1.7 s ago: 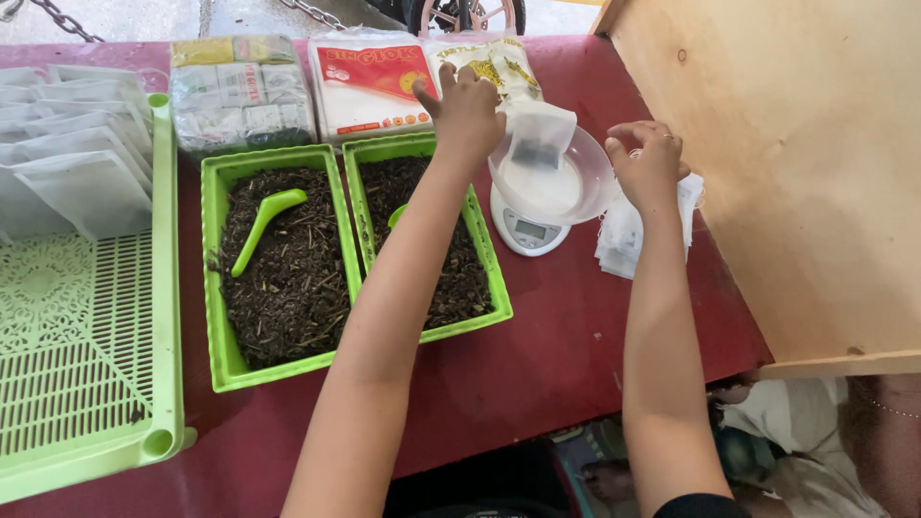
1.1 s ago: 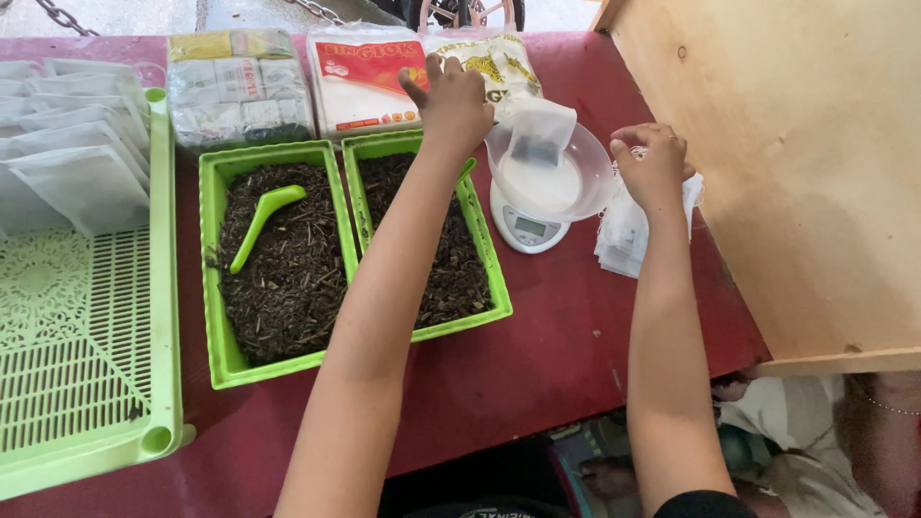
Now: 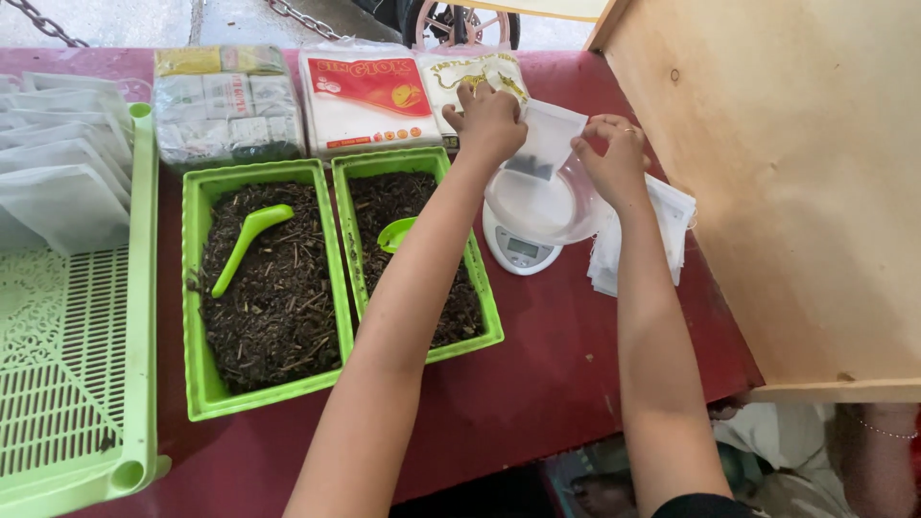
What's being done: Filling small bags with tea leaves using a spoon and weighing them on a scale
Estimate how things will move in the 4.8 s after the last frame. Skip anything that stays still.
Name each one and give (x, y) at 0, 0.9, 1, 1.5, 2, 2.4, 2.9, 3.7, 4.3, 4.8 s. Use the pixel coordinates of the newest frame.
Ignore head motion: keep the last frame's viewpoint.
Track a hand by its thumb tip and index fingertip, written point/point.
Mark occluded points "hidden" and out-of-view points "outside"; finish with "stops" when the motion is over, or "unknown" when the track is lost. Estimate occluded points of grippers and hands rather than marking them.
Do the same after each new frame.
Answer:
white drawstring tea bag: (545, 141) (343, 86) (287, 86) (37, 183) (18, 219) (27, 209) (19, 220) (2, 211) stops
white drawstring tea bag: (662, 216) (662, 216) (662, 216) (662, 216) (662, 216) (662, 216) (662, 216) (662, 216) (637, 208) (630, 204)
left hand: (512, 127)/(516, 129) (286, 76)/(282, 86) (225, 84)/(219, 91) outside outside outside outside (469, 131)/(465, 130) (617, 230)/(612, 213) (615, 236)/(617, 207)
right hand: (575, 141)/(578, 141) (373, 89)/(372, 88) (315, 92)/(313, 92) (30, 188)/(44, 185) (0, 221)/(9, 223) (20, 208)/(25, 186) (61, 184)/(62, 175) (522, 128)/(521, 128) (647, 213)/(656, 198) (653, 202)/(651, 197)

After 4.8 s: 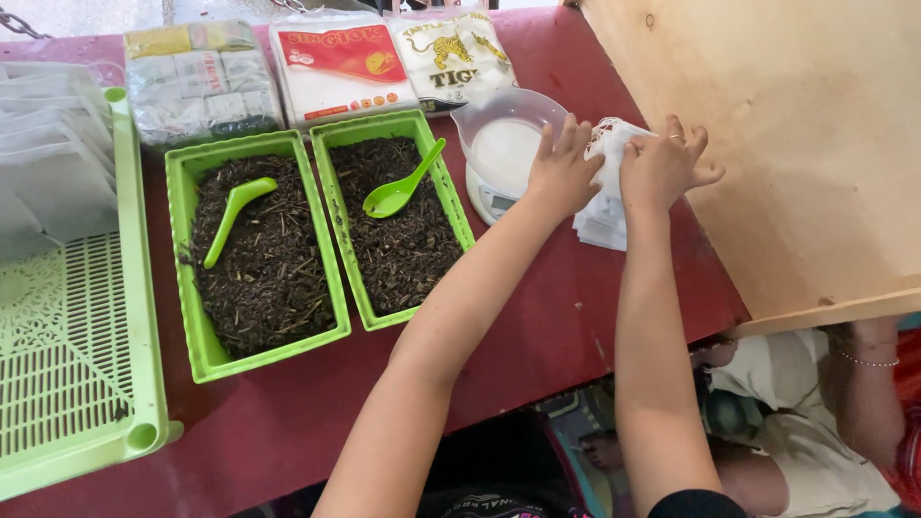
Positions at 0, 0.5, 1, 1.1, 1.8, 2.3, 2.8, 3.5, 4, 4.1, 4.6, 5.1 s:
white drawstring tea bag: (614, 158) (584, 135) (392, 118) (356, 123) (329, 181) (342, 181) (349, 192) (338, 186) (350, 153) (350, 156) (342, 143) (344, 121)
left hand: (599, 189)/(599, 160) (578, 103)/(572, 105) (369, 58)/(385, 74) (326, 72)/(344, 80) (315, 157)/(324, 160) (306, 152)/(301, 128) (320, 166)/(316, 161) (313, 155)/(317, 161) (328, 158)/(296, 140) (345, 163)/(311, 155) (297, 136)/(289, 138) (298, 137)/(294, 150)
right hand: (634, 152)/(633, 147) (592, 103)/(591, 99) (382, 85)/(370, 72) (348, 104)/(332, 91) (320, 153)/(327, 148) (328, 147)/(343, 150) (313, 162)/(347, 171) (321, 163)/(298, 139) (342, 116)/(345, 113) (338, 125)/(342, 120) (323, 148)/(328, 131) (333, 139)/(337, 111)

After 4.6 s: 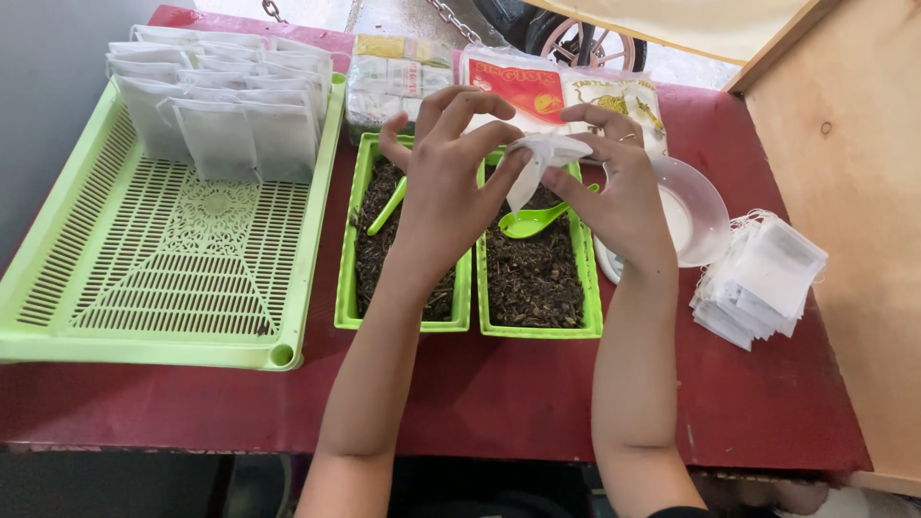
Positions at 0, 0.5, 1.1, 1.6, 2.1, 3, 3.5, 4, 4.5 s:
white drawstring tea bag: (538, 165) (547, 148) (542, 168) (549, 174) (532, 174) (505, 169) stops
green plastic spoon: (547, 216) (547, 216) (547, 216) (547, 216) (547, 216) (546, 209) (530, 210) (564, 160) (551, 211)
left hand: (528, 152)/(520, 151) (526, 152)/(516, 161) (524, 164)/(515, 166) (499, 208)/(498, 165) (507, 189)/(505, 164) (445, 189)/(462, 158) stops
right hand: (541, 166)/(542, 153) (555, 161)/(559, 140) (566, 156)/(572, 131) (590, 170)/(603, 143) (571, 170)/(566, 146) (574, 194)/(588, 188) (551, 186)/(555, 182) (568, 167)/(570, 158) (583, 196)/(577, 191)

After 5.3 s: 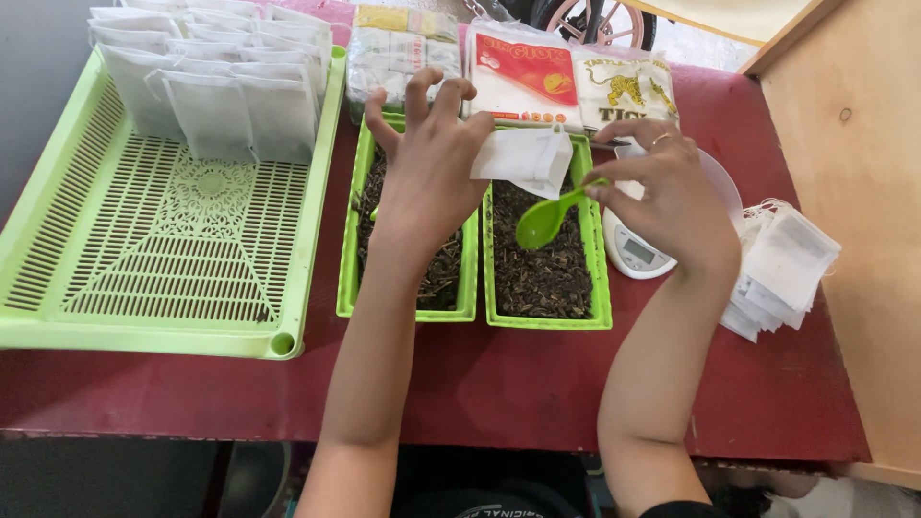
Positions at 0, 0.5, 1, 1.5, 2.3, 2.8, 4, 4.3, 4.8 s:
white drawstring tea bag: (522, 160) (523, 162) (523, 164) (526, 166) (525, 168) (524, 166) (510, 164) (491, 167) (522, 164)
green plastic spoon: (558, 209) (545, 213) (551, 212) (533, 203) (576, 143) (537, 208) (577, 188) (616, 152) (605, 129)
left hand: (469, 173)/(480, 147) (475, 177)/(482, 147) (468, 178)/(484, 150) (471, 183)/(487, 152) (470, 185)/(486, 155) (472, 187)/(485, 151) (465, 188)/(467, 162) (427, 189)/(445, 177) (509, 206)/(481, 191)
right hand: (588, 192)/(584, 186) (570, 186)/(566, 184) (584, 184)/(583, 184) (576, 163)/(574, 164) (580, 144)/(581, 142) (565, 182)/(557, 176) (616, 150)/(616, 164) (697, 125)/(683, 127) (668, 113)/(660, 114)

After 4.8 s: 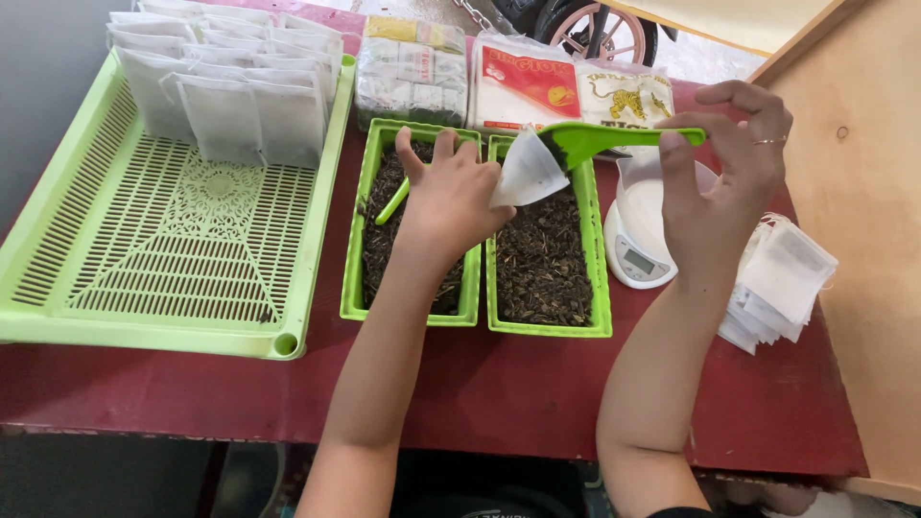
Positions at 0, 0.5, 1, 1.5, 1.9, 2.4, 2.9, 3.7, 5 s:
white drawstring tea bag: (527, 171) (520, 151) (498, 138) (504, 141) (506, 143) (507, 146) (507, 147) (499, 178) (496, 141)
green plastic spoon: (609, 138) (597, 124) (632, 110) (559, 179) (551, 185) (556, 210) (575, 199) (624, 154) (568, 195)
left hand: (514, 212)/(486, 197) (516, 196)/(494, 176) (500, 179)/(478, 165) (488, 186)/(470, 166) (489, 189)/(469, 169) (489, 189)/(470, 168) (489, 192)/(470, 169) (453, 204)/(458, 202) (489, 184)/(464, 174)
right hand: (671, 123)/(663, 125) (658, 148)/(654, 125) (708, 112)/(699, 111) (583, 171)/(580, 160) (570, 174)/(568, 165) (574, 192)/(572, 186) (611, 174)/(608, 173) (706, 131)/(688, 136) (594, 174)/(595, 178)

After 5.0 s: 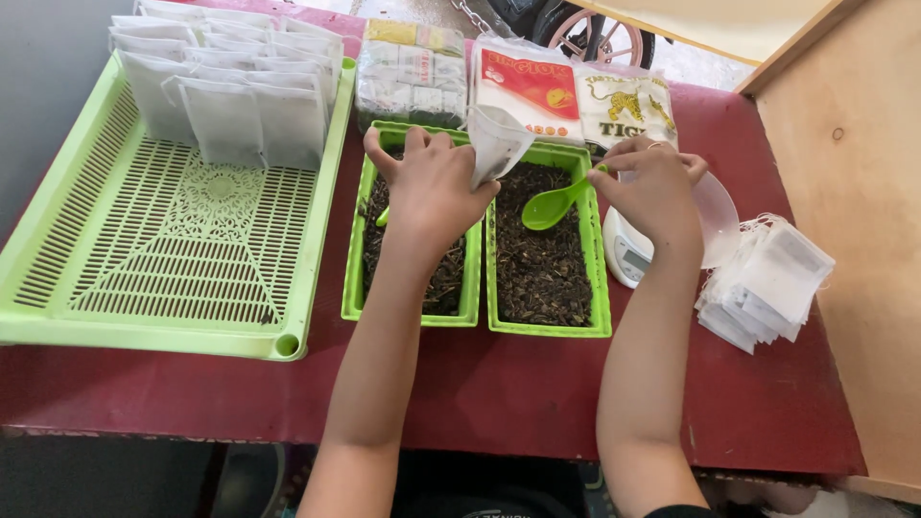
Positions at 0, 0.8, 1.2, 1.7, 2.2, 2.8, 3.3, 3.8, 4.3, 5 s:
white drawstring tea bag: (495, 144) (527, 143) (545, 138) (548, 187) (539, 184) (570, 148) (577, 113) (584, 113) (564, 124) (554, 135)
green plastic spoon: (567, 197) (557, 220) stops
left hand: (488, 186)/(464, 177) (519, 190)/(495, 174) (541, 177)/(512, 129) (541, 181)/(539, 176) (537, 174)/(531, 173) (560, 210)/(531, 169) (549, 170)/(541, 148) (533, 174)/(534, 170) (543, 175)/(532, 155) (540, 194)/(533, 173)
right hand: (592, 176)/(593, 180) (549, 165)/(548, 162) (577, 148)/(583, 148) (556, 164)/(564, 164) (552, 166)/(556, 164) (621, 140)/(619, 144) (554, 186)/(562, 166) (551, 178)/(585, 186) (552, 182)/(555, 169) (554, 186)/(555, 162)

